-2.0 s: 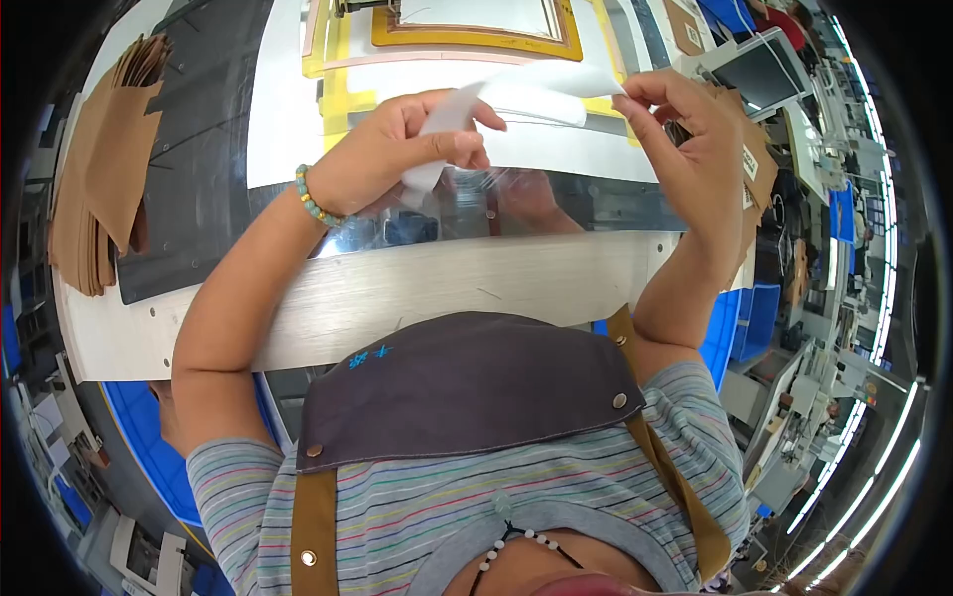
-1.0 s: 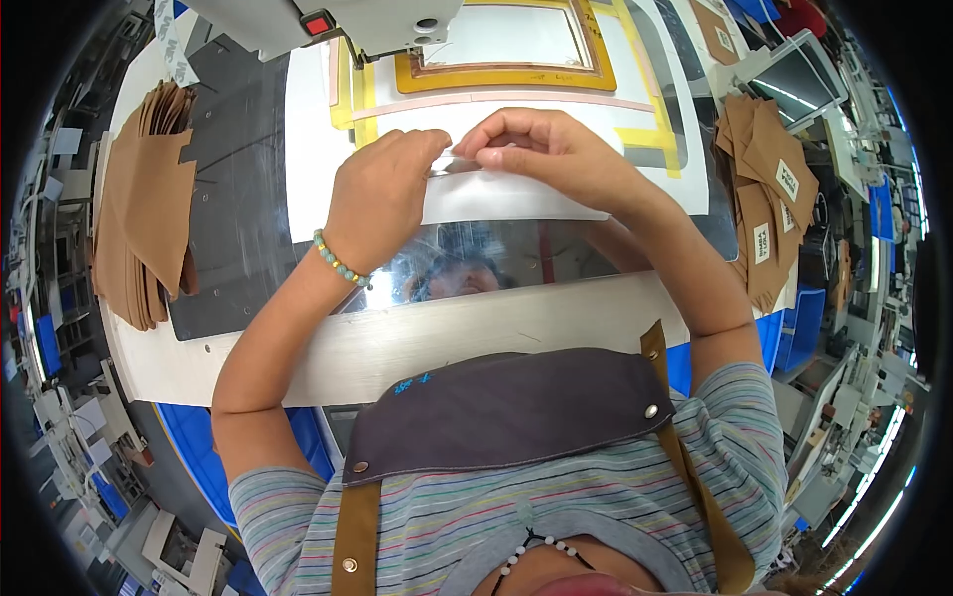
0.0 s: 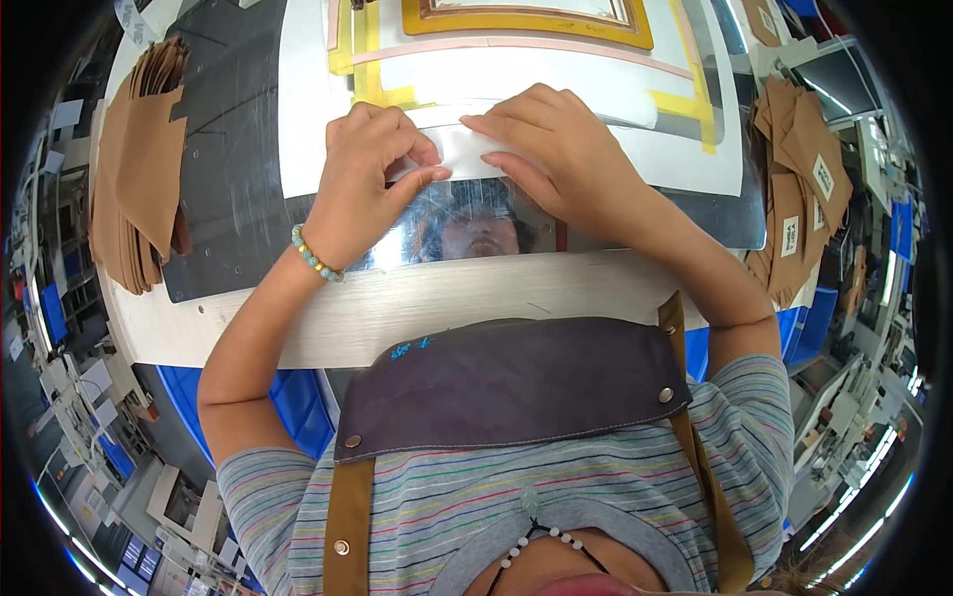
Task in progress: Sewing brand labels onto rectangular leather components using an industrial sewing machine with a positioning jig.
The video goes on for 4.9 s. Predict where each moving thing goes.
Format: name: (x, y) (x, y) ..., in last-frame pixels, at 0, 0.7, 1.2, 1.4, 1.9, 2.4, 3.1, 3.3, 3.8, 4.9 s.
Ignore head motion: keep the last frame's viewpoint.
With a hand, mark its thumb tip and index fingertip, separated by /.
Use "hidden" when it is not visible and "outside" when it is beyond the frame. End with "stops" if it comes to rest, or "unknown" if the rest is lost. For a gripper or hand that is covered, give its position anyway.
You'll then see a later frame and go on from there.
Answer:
thin white backing sheet: (476, 152) outside outside outside outside outside outside outside outside outside
large brown leather panel: (149, 171) (149, 171) (149, 171) (149, 171) (149, 171) (149, 171) (149, 171) (149, 171) (149, 171) (117, 185)
left hand: (444, 180)/(426, 162) (419, 81)/(408, 42) (440, 88)/(409, 33) (440, 85)/(415, 26) (439, 82)/(406, 21) (428, 75)/(406, 17) (433, 72)/(406, 22) (430, 75)/(404, 23) (432, 71)/(410, 23) (137, 121)/(137, 112)
right hand: (497, 167)/(469, 129) outside (455, 5)/(478, 8) (472, 1)/outside outside (618, 14)/(601, 4) outside outside outside outside

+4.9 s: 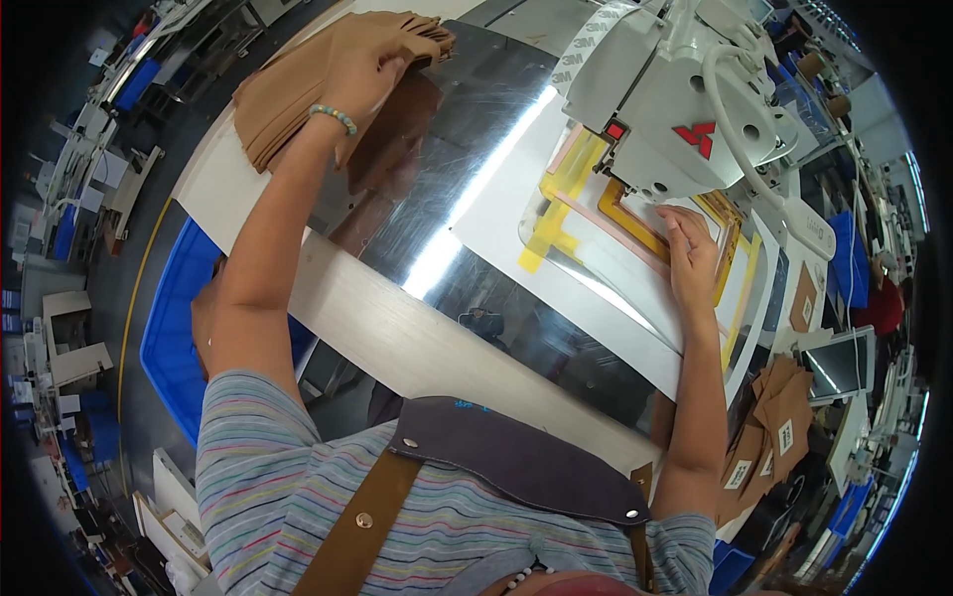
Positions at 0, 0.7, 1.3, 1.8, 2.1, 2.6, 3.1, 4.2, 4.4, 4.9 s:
large brown leather panel: (340, 82) (436, 205) (447, 214) (511, 168) (597, 189) (692, 232) (698, 237) (678, 229) (682, 240) (603, 317)
left hand: (392, 62)/(394, 55) (295, 135)/(293, 121) (334, 280)/(350, 262) (357, 199)/(375, 179) (472, 162)/(493, 152) (555, 197)/(582, 191) (556, 221)/(578, 186) (546, 220)/(563, 183) (547, 218)/(563, 185) (554, 197)/(565, 165)
right hand: (672, 221)/(662, 212) (671, 221)/(659, 214) (546, 291)/(552, 287) (594, 252)/(590, 241) (662, 287)/(661, 288) (724, 338)/(727, 333) (702, 343)/(725, 322) (710, 345)/(725, 322) (709, 347)/(724, 324) (552, 507)/(550, 496)

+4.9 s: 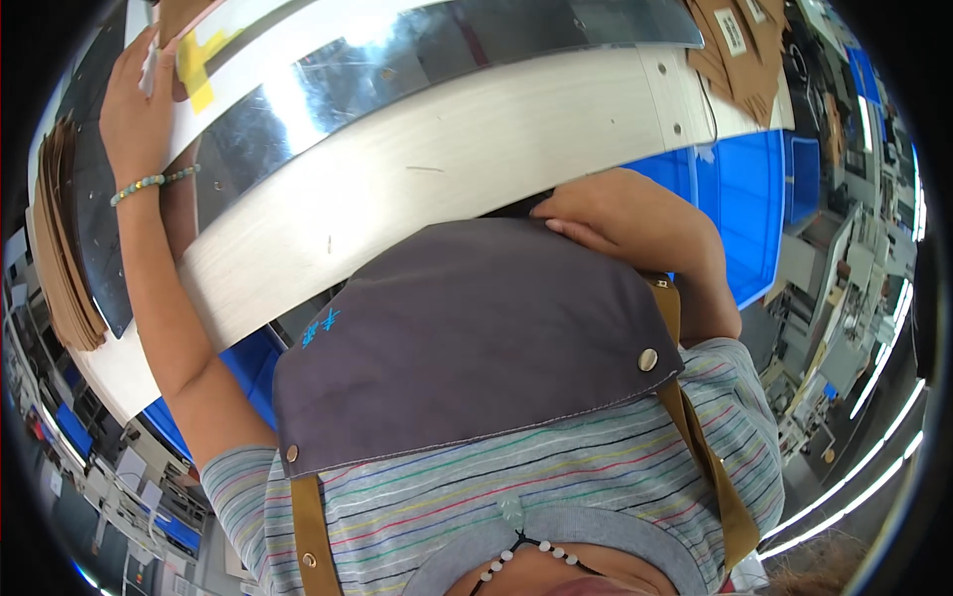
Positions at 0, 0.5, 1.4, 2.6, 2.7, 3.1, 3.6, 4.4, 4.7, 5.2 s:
left hand: (170, 47)/(157, 27) (169, 49)/(158, 28) (186, 62)/(180, 44) (464, 316)/(469, 264) (458, 321)/(464, 269) (495, 464)/(549, 421) (580, 551)/(608, 552) (573, 480)/(621, 435) (578, 421)/(627, 356) (496, 247)/(505, 226)
right hand: (555, 231)/(544, 220) (537, 202)/(531, 184) (462, 233)/(467, 215) (500, 228)/(501, 215) (513, 236)/(509, 219) (518, 181)/(526, 134) (517, 186)/(525, 137) (515, 190)/(507, 169) (508, 196)/(497, 166) (516, 198)/(512, 175)

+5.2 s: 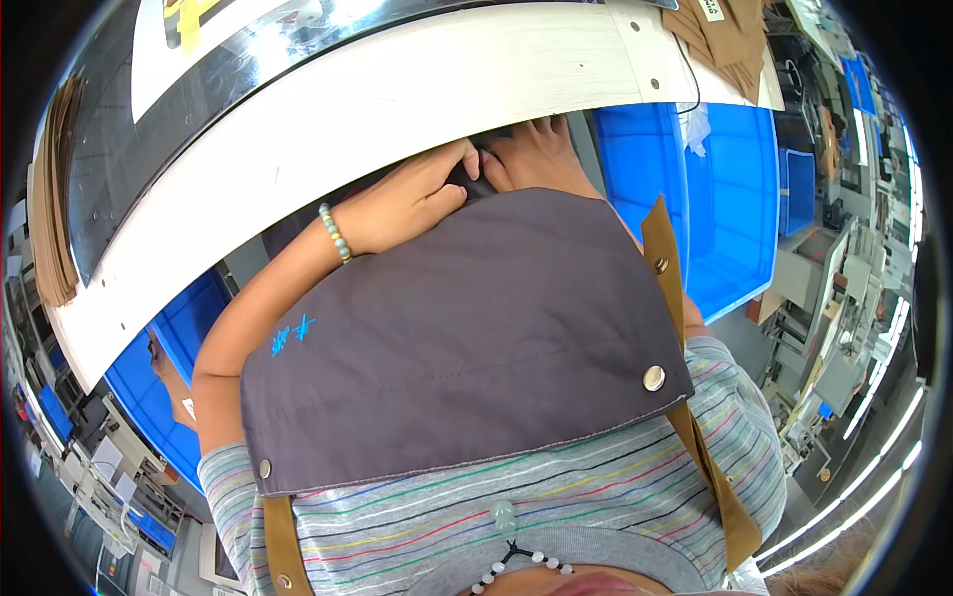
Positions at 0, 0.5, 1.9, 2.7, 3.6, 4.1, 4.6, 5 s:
left hand: (459, 192)/(471, 174) (448, 183)/(451, 177) outside (175, 175)/(222, 77) outside outside outside outside
right hand: (489, 158)/(486, 139) (471, 144)/(472, 124) (478, 162)/(471, 146) unknown

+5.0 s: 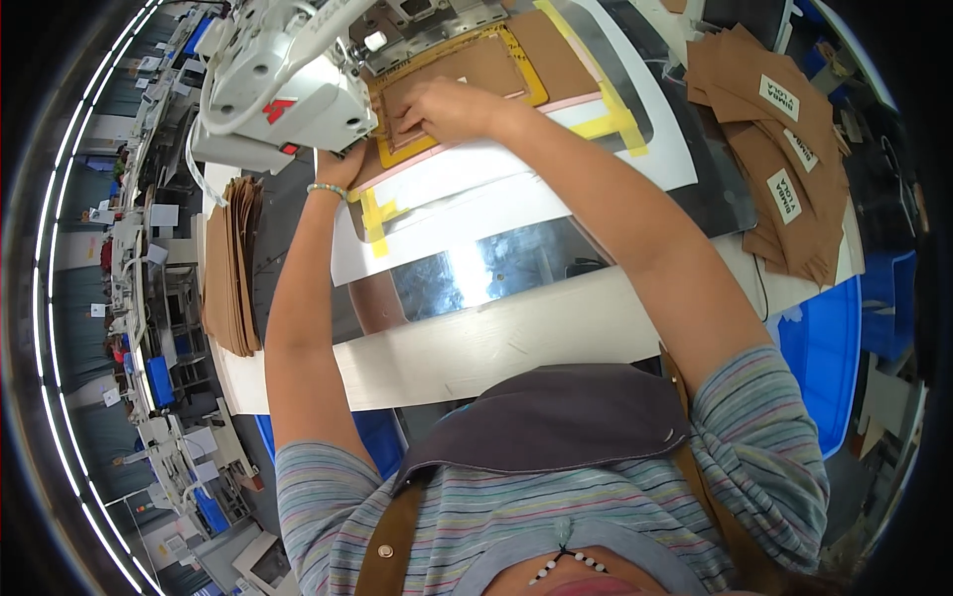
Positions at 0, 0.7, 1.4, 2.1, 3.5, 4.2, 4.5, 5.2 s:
small brown leather piece with brand label: (454, 86) (455, 89) (459, 80) (458, 86) (461, 151) (459, 153) (451, 157) (417, 172)
left hand: (364, 134)/(362, 120) (386, 124)/(394, 103) (381, 131)/(379, 111) (388, 136)/(379, 108) (408, 186)/(417, 161) (434, 185)/(432, 150) stops
right hand: (428, 120)/(403, 129) (430, 120)/(406, 128) (439, 115)/(412, 122) (434, 116)/(415, 124) (552, 116)/(527, 99) (546, 110)/(520, 96) (542, 111)/(515, 99) (506, 119)/(478, 113)

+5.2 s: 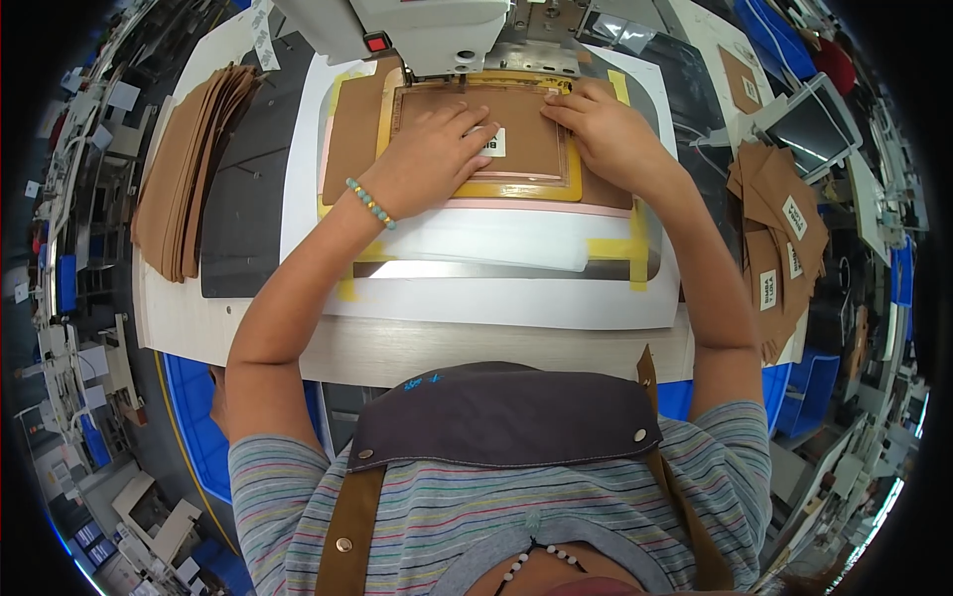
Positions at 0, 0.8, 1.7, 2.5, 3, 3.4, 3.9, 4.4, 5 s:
large brown leather panel: (479, 142) (479, 142) (479, 142) (479, 142) (479, 142) (479, 142) (479, 142) (479, 142) (512, 83)
small brown leather piece with brand label: (484, 140) (410, 138) (384, 144) (382, 126) (387, 96) (391, 76) stops
left hand: (480, 159)/(494, 125) (463, 145)/(475, 116) (417, 187)/(436, 158) (432, 179)/(452, 143) (435, 135)/(453, 108) (433, 107)/(444, 91) (296, 89)/(291, 71) (300, 101)/(295, 81) (384, 67)/(372, 62)
right hand: (575, 127)/(550, 109) (514, 122)/(485, 105) (492, 193)/(455, 175) (499, 187)/(455, 163) (497, 161)/(471, 137) (514, 140)/(497, 121) (491, 159)/(468, 131) (488, 168)/(463, 146) (498, 152)/(506, 135)

